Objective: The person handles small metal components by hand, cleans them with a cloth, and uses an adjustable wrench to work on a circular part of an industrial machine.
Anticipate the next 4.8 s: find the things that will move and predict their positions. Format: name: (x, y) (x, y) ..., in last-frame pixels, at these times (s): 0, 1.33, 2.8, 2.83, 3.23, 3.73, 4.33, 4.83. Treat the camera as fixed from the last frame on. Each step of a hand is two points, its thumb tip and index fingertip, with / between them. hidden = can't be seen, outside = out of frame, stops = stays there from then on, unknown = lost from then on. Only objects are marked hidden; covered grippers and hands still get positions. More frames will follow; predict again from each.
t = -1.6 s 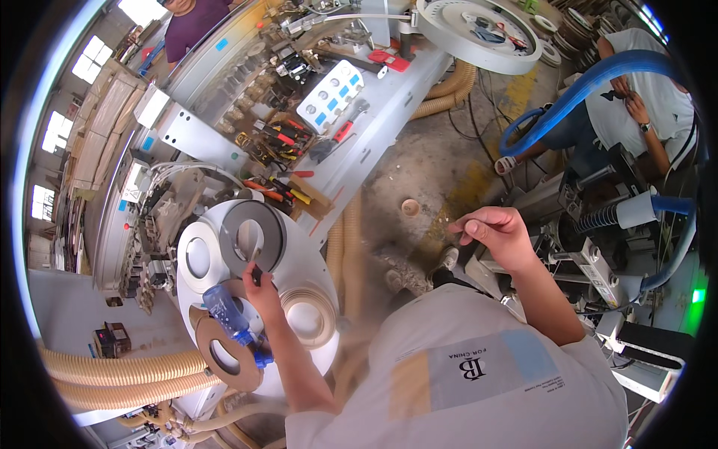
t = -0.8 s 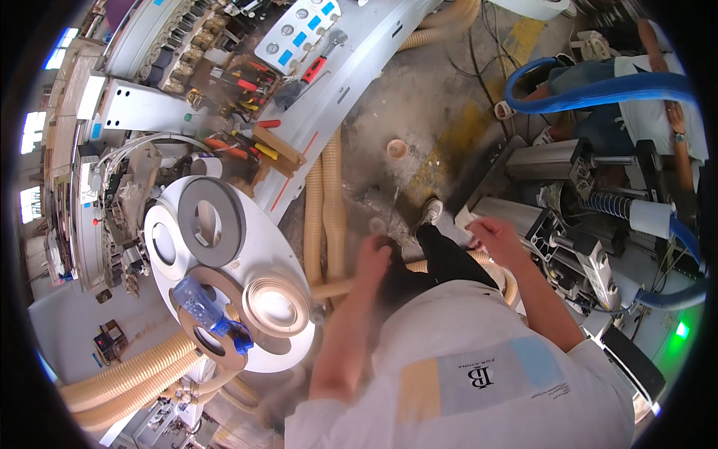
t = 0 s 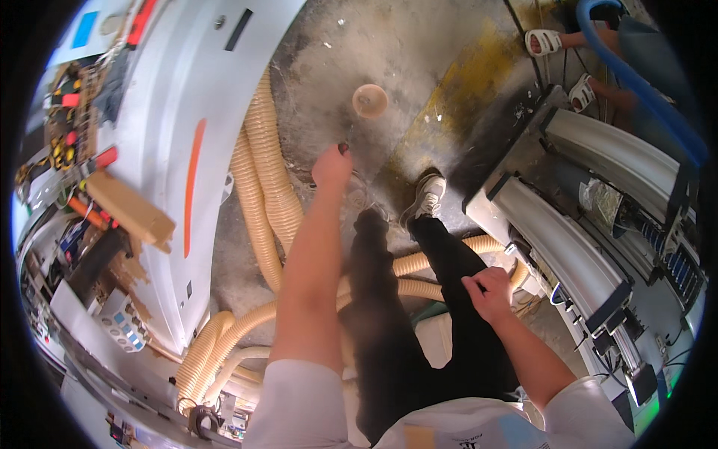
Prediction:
dark-handled screwdriver: (344, 145) (357, 138) (347, 141) (347, 141) (347, 133) stops
left hand: (346, 150)/(338, 152) (361, 144)/(354, 140) (354, 144)/(346, 146) (353, 143)/(345, 146) (351, 139)/(342, 140) (352, 139)/(345, 136) stops
right hand: (466, 279)/(470, 279) (475, 262)/(478, 261) (481, 262)/(483, 262) (481, 262)/(484, 261) (482, 262)/(484, 261) (475, 231)/(477, 231) (389, 99)/(391, 96) (378, 98)/(378, 93)

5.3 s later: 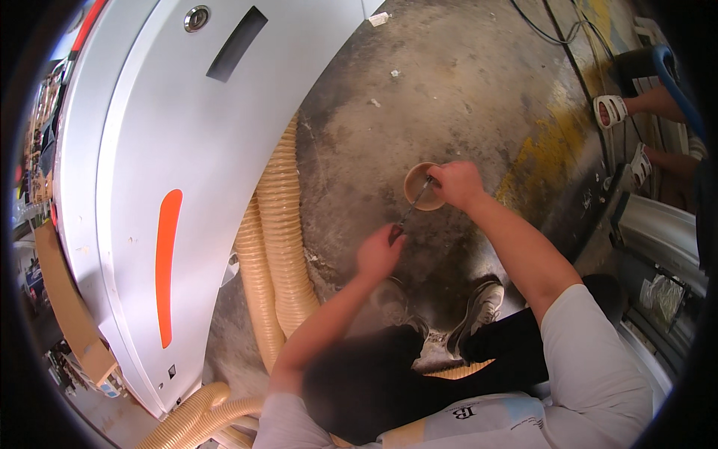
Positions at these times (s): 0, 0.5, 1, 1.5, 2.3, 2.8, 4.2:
dark-handled screwdriver: (402, 226) (402, 224) (385, 234) (348, 215) (335, 225) (335, 225) hidden
small metal fitting: (430, 180) (432, 178) (441, 175) (439, 177) (546, 264) (537, 288) (457, 298)
left hand: (403, 238)/(397, 230) (404, 239)/(396, 228) (390, 246)/(383, 235) (352, 232)/(340, 216) (378, 375)/(361, 361) outside outside
right hand: (436, 185)/(436, 176) (436, 184)/(437, 174) (438, 183)/(441, 170) (439, 184)/(443, 171) (524, 270)/(528, 242) (543, 244)/(549, 215) (503, 234)/(516, 203)

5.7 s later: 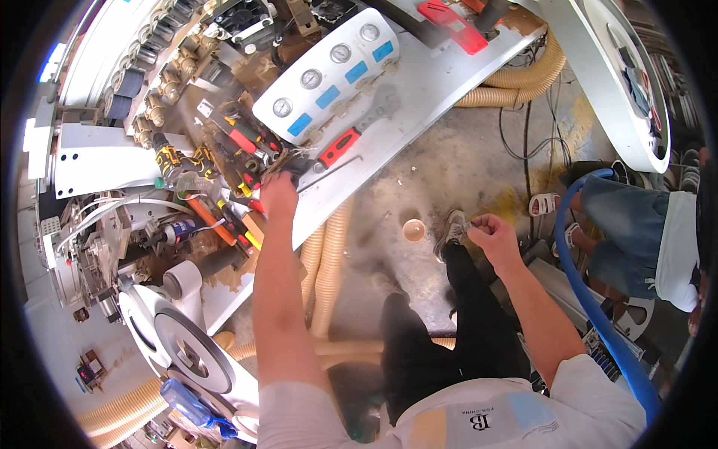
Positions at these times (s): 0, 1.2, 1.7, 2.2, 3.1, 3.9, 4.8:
small metal fitting: (469, 226) (336, 343) (359, 404) hidden hidden hidden hidden
dark gray cloth: (292, 166) (332, 350) (359, 416) outside outside outside outside
left hand: (287, 183)/(287, 177) (330, 358)/(339, 324) (326, 443)/(352, 418) outside outside outside outside
right hand: (470, 232)/(472, 227) (380, 331)/(371, 301) (392, 391)/(379, 375) outside outside outside outside

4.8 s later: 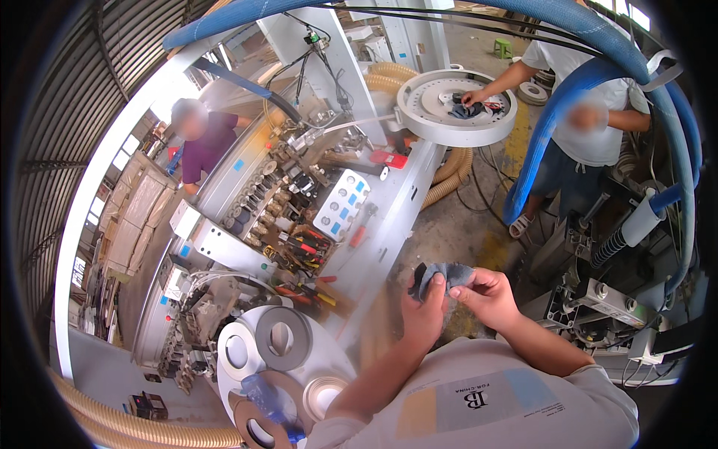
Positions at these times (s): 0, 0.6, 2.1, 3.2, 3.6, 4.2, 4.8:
dark gray cloth: (440, 277) (389, 258) (467, 286) (451, 293) (441, 292) (458, 282) (470, 305)
left hand: (442, 276)/(442, 278) (394, 263)/(393, 260) (465, 299)/(452, 296) (448, 299)/(448, 303) (433, 290)/(440, 301) (437, 273)/(453, 278) (459, 309)/(456, 286)
right hand: (454, 291)/(453, 290) (445, 295)/(457, 300) (457, 290)/(459, 291) (453, 300)/(450, 298) (448, 300)/(447, 299) (462, 300)/(464, 283) (472, 319)/(476, 290)

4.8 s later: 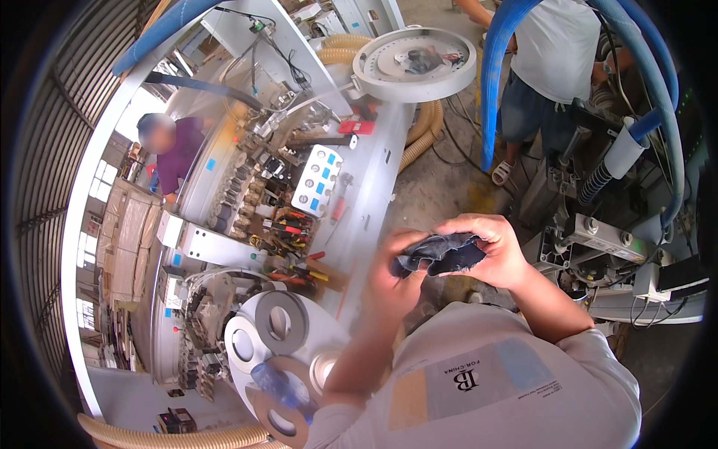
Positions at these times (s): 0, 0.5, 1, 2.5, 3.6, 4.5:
small metal fitting: hidden hidden hidden (464, 230) (447, 230) (475, 287)
dark gray cloth: (438, 254) (433, 264) (416, 256) (452, 233) (435, 236) (325, 238)
left hand: (426, 259)/(421, 236) (418, 253)/(423, 254) (397, 250)/(415, 243) (452, 251)/(449, 234) (433, 237)/(427, 231) (424, 277)/(411, 266)
right hand: (442, 268)/(439, 236) (434, 283)/(440, 259) (433, 272)/(432, 241) (473, 237)/(466, 215) (452, 235)/(450, 218) (473, 289)/(477, 285)

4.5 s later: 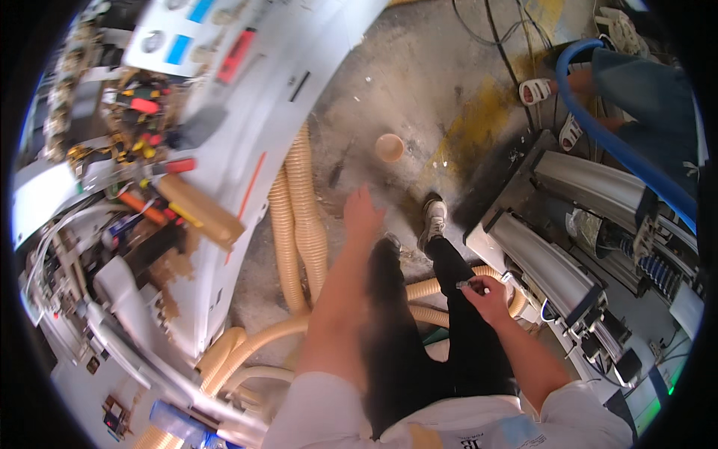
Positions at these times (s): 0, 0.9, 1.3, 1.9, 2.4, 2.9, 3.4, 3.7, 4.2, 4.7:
small tan cup: (389, 147) (389, 153) (363, 235) hidden hidden hidden hidden hidden (175, 350) (175, 357)
small metal fitting: (467, 286) (484, 258) (485, 261) (491, 232) (405, 238) (412, 328) (513, 376) (561, 358) (557, 395) (524, 382)
left hand: (381, 209)/(364, 183) (395, 164)/(394, 143) (388, 245)/(371, 221) (329, 368)/(325, 363) (271, 382)/(266, 381) (228, 374)/(221, 373) (193, 354)/(186, 355) (184, 345)/(175, 346) (177, 343)/(168, 347) (188, 351)/(176, 357)
right hand: (464, 291)/(470, 284) (482, 263)/(488, 255) (475, 265)/(481, 258) (471, 242)/(480, 231) (382, 244)/(393, 230) (378, 312)/(399, 305) (469, 345)/(492, 346) (521, 329)/(539, 336) (523, 359)/(537, 369) (493, 357)/(509, 360)

